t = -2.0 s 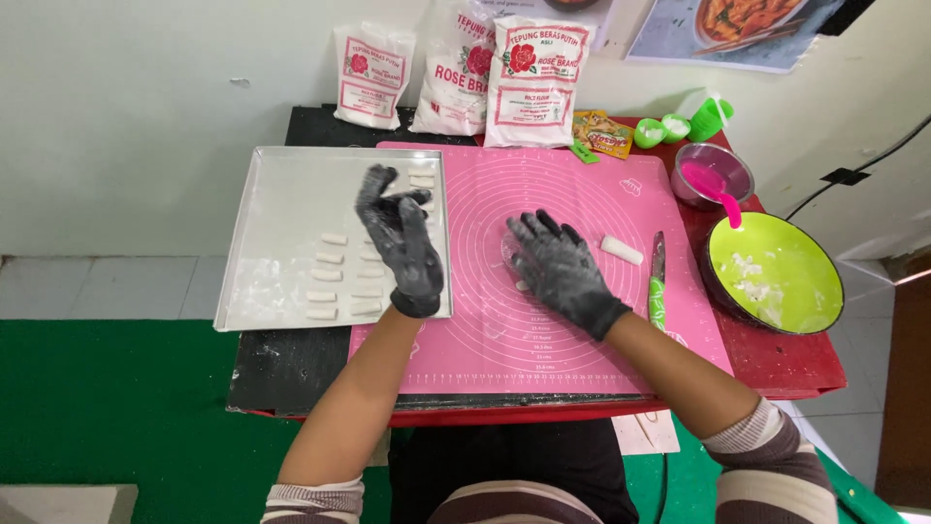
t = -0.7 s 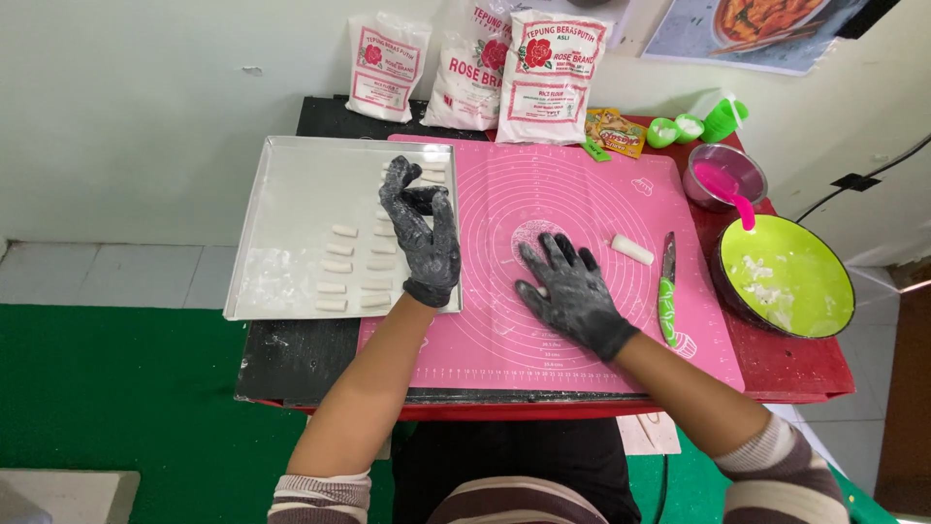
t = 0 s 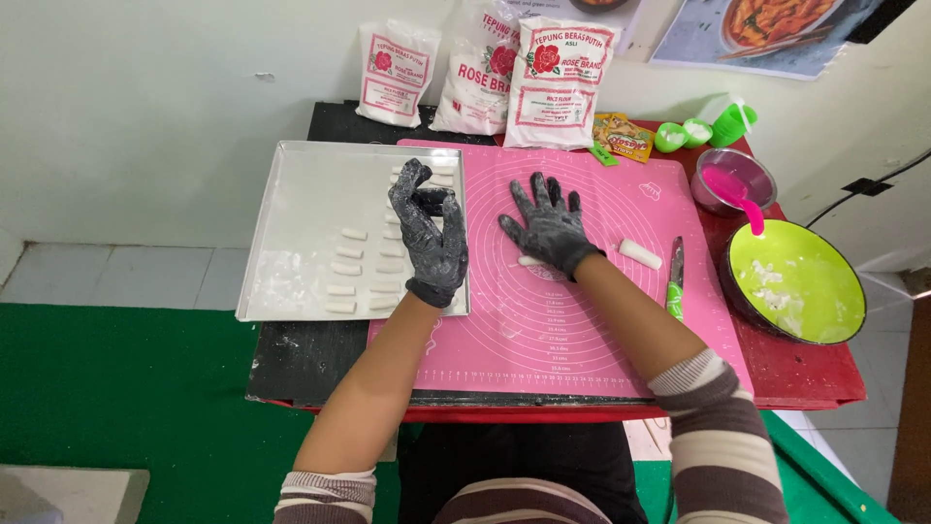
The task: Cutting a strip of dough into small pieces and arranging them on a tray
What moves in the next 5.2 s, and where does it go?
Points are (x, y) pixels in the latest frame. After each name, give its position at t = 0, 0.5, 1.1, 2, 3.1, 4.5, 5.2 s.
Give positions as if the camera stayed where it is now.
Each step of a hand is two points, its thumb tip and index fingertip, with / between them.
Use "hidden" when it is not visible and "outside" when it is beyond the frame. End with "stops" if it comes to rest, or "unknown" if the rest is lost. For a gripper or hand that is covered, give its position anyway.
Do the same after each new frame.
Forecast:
long strip of white dough: (532, 262) (531, 258) (529, 254) hidden (547, 308) hidden (537, 267)
left hand: (445, 195)/(413, 171) (447, 197)/(417, 170) (449, 196)/(417, 166) (457, 200)/(426, 169) (477, 199)/(444, 170) (464, 200)/(435, 166) (456, 191)/(421, 164)
right hand: (500, 219)/(512, 183) (524, 298)/(530, 257) (493, 199)/(503, 169) (527, 310)/(530, 263) (523, 312)/(531, 259) (515, 289)/(523, 244) (493, 201)/(509, 169)

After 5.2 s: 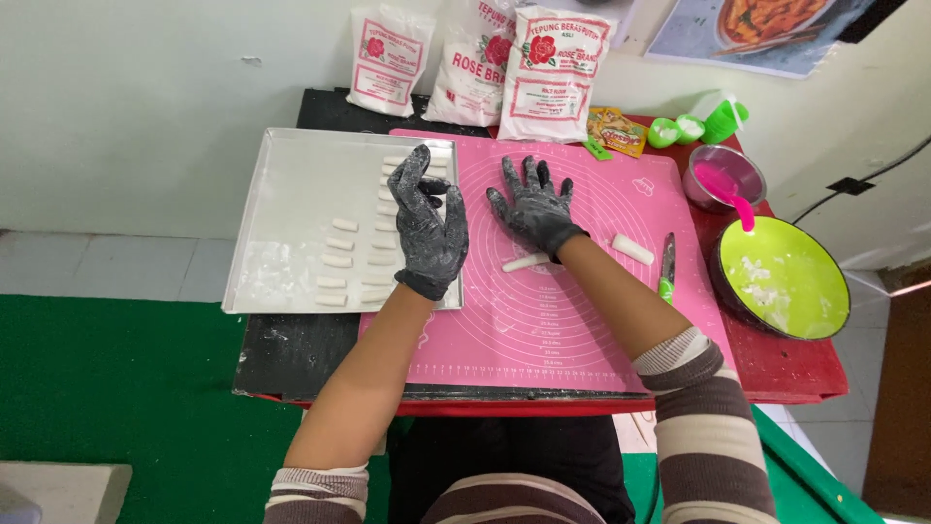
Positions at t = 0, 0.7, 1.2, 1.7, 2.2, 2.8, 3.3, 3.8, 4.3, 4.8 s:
long strip of white dough: (531, 261) (539, 264) (545, 267) (519, 299) (523, 296) (523, 285) (554, 318) (538, 274) (523, 284) (547, 311)
left hand: (452, 183)/(417, 154) (467, 186)/(429, 156) (460, 184)/(420, 154) (458, 184)/(424, 156) (472, 190)/(438, 162) (465, 187)/(432, 155) (471, 190)/(442, 164) (463, 185)/(427, 159) (462, 188)/(428, 155) (471, 188)/(437, 161)
right hand: (488, 194)/(504, 161) (514, 304)/(519, 256) (502, 173)/(514, 145) (500, 274)/(509, 226) (498, 270)/(510, 218) (491, 238)/(503, 198) (539, 312)/(550, 262) (487, 206)/(500, 166) (495, 239)/(511, 199) (523, 306)/(542, 253)

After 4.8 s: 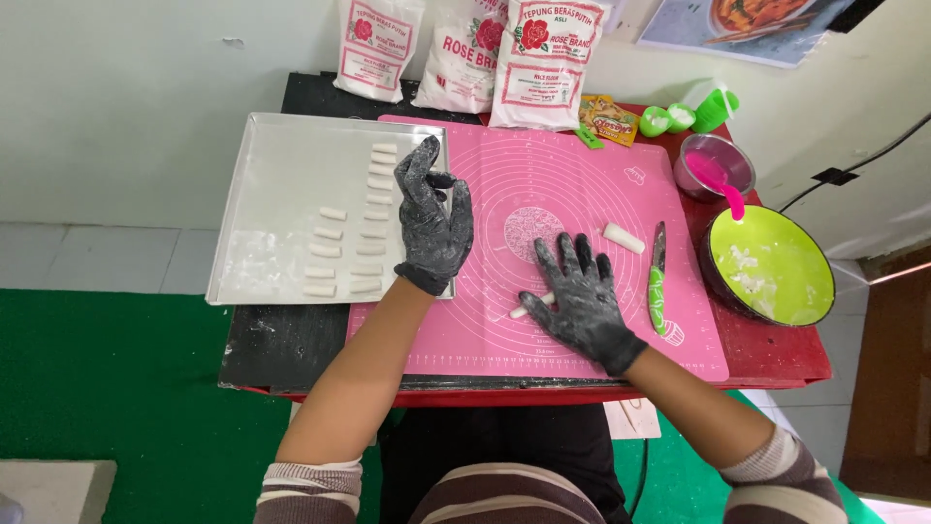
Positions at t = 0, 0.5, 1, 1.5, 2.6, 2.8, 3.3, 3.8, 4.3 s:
long strip of white dough: (541, 301) (525, 261) (533, 255) (533, 255) (543, 250) (543, 250) (547, 251) (549, 250) (555, 246)
left hand: (465, 176)/(430, 149) (449, 173)/(409, 140) (455, 178)/(429, 146) (456, 176)/(449, 142) (524, 236)/(538, 229) (514, 224)/(536, 225) (501, 219)/(535, 222) (505, 218)/(537, 215) (510, 220)/(547, 209)
right hand: (517, 296)/(536, 243) (469, 176)/(488, 140) (588, 155)/(605, 129) (627, 214)/(643, 171) (646, 285)/(669, 269) stops

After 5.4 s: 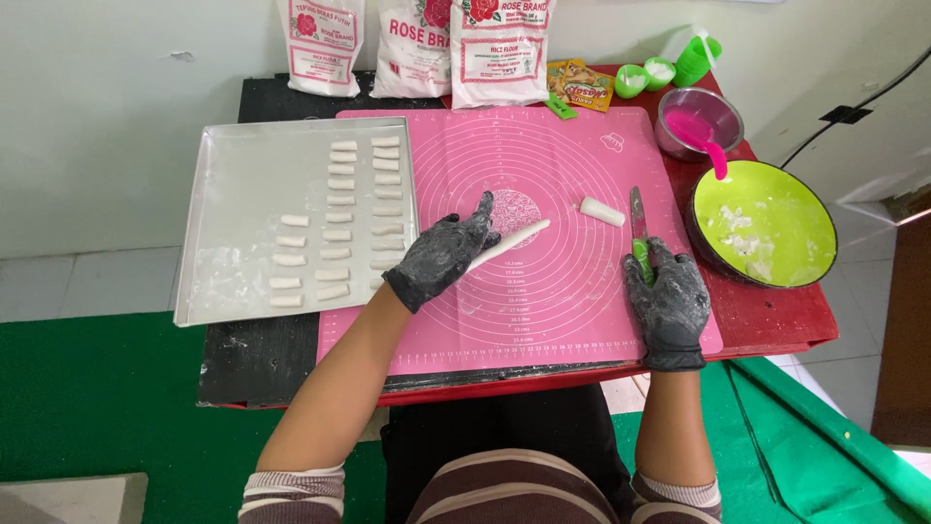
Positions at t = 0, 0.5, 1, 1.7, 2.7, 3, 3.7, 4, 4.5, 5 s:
left hand: (482, 253)/(496, 221) (479, 245)/(493, 214) (489, 251)/(512, 229) (494, 235)/(528, 227) (513, 191)/(540, 182) (529, 186)/(552, 191) (537, 219)/(550, 191) (530, 212)/(542, 184) (501, 217)/(510, 190) (496, 209)/(507, 176)

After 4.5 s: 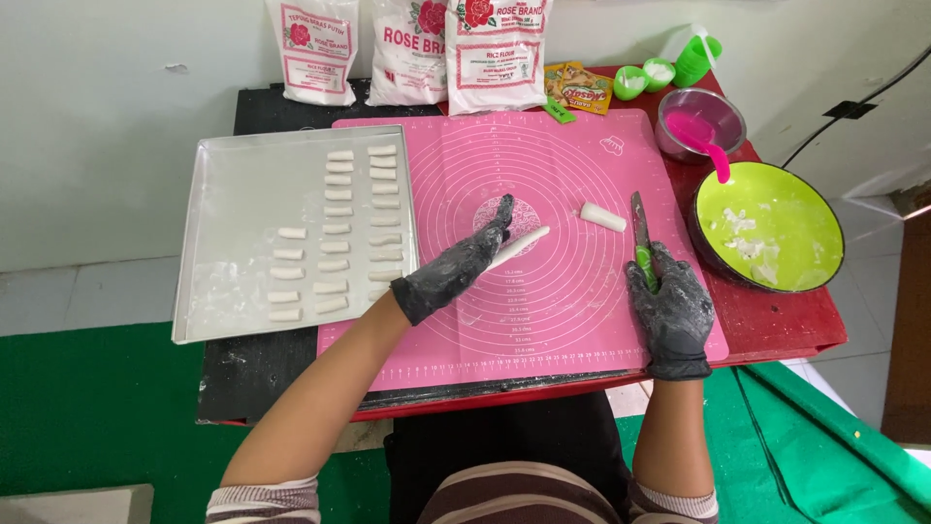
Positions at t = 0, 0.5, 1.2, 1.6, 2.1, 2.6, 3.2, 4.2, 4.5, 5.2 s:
long strip of white dough: (514, 247) (511, 251) (531, 242) (530, 243) (503, 259) (534, 236) (484, 233) (503, 257) (491, 241) (496, 241)
left hand: (502, 228)/(510, 199) (497, 219)/(507, 184) (560, 229)/(565, 182) (565, 227)/(568, 177) (474, 184)/(497, 180) (346, 196)/(370, 141) (315, 188)/(344, 144) (333, 194)/(335, 141) (324, 189)/(327, 139) (462, 239)/(470, 191)
right hand: (629, 268)/(652, 247) (628, 268)/(651, 247) (628, 271)/(650, 251) (630, 270)/(653, 251) (592, 264)/(613, 221) (444, 283)/(429, 232) (421, 220)/(421, 175) (454, 262)/(448, 214) (458, 171)/(449, 139) (622, 268)/(641, 229)

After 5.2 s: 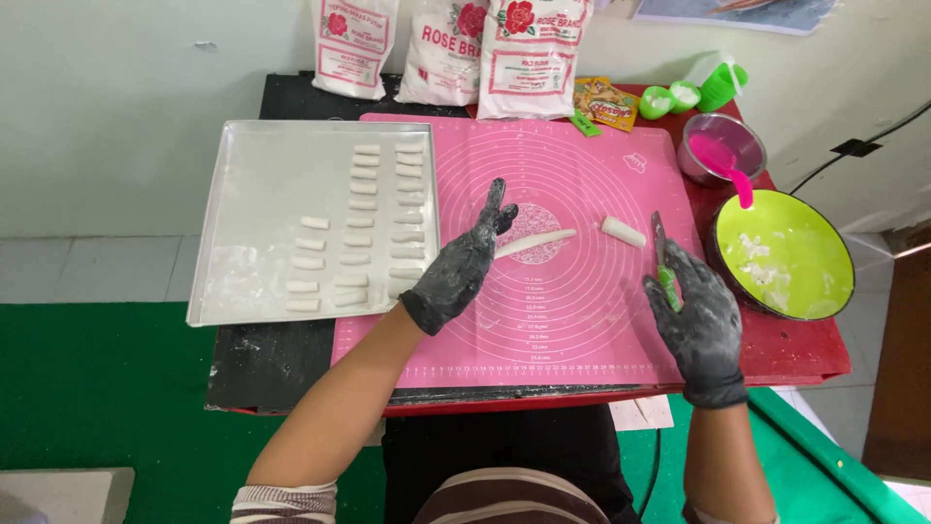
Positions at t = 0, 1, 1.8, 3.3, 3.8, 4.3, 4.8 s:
knife with green handle: (665, 269) (670, 265) (590, 274) (576, 275) (647, 261) (558, 287) (551, 286)
right hand: (644, 279)/(665, 242) (666, 288)/(681, 274) (589, 303)/(595, 266) (580, 307)/(584, 274) (639, 292)/(657, 263) (560, 322)/(566, 288) (545, 322)/(553, 294)

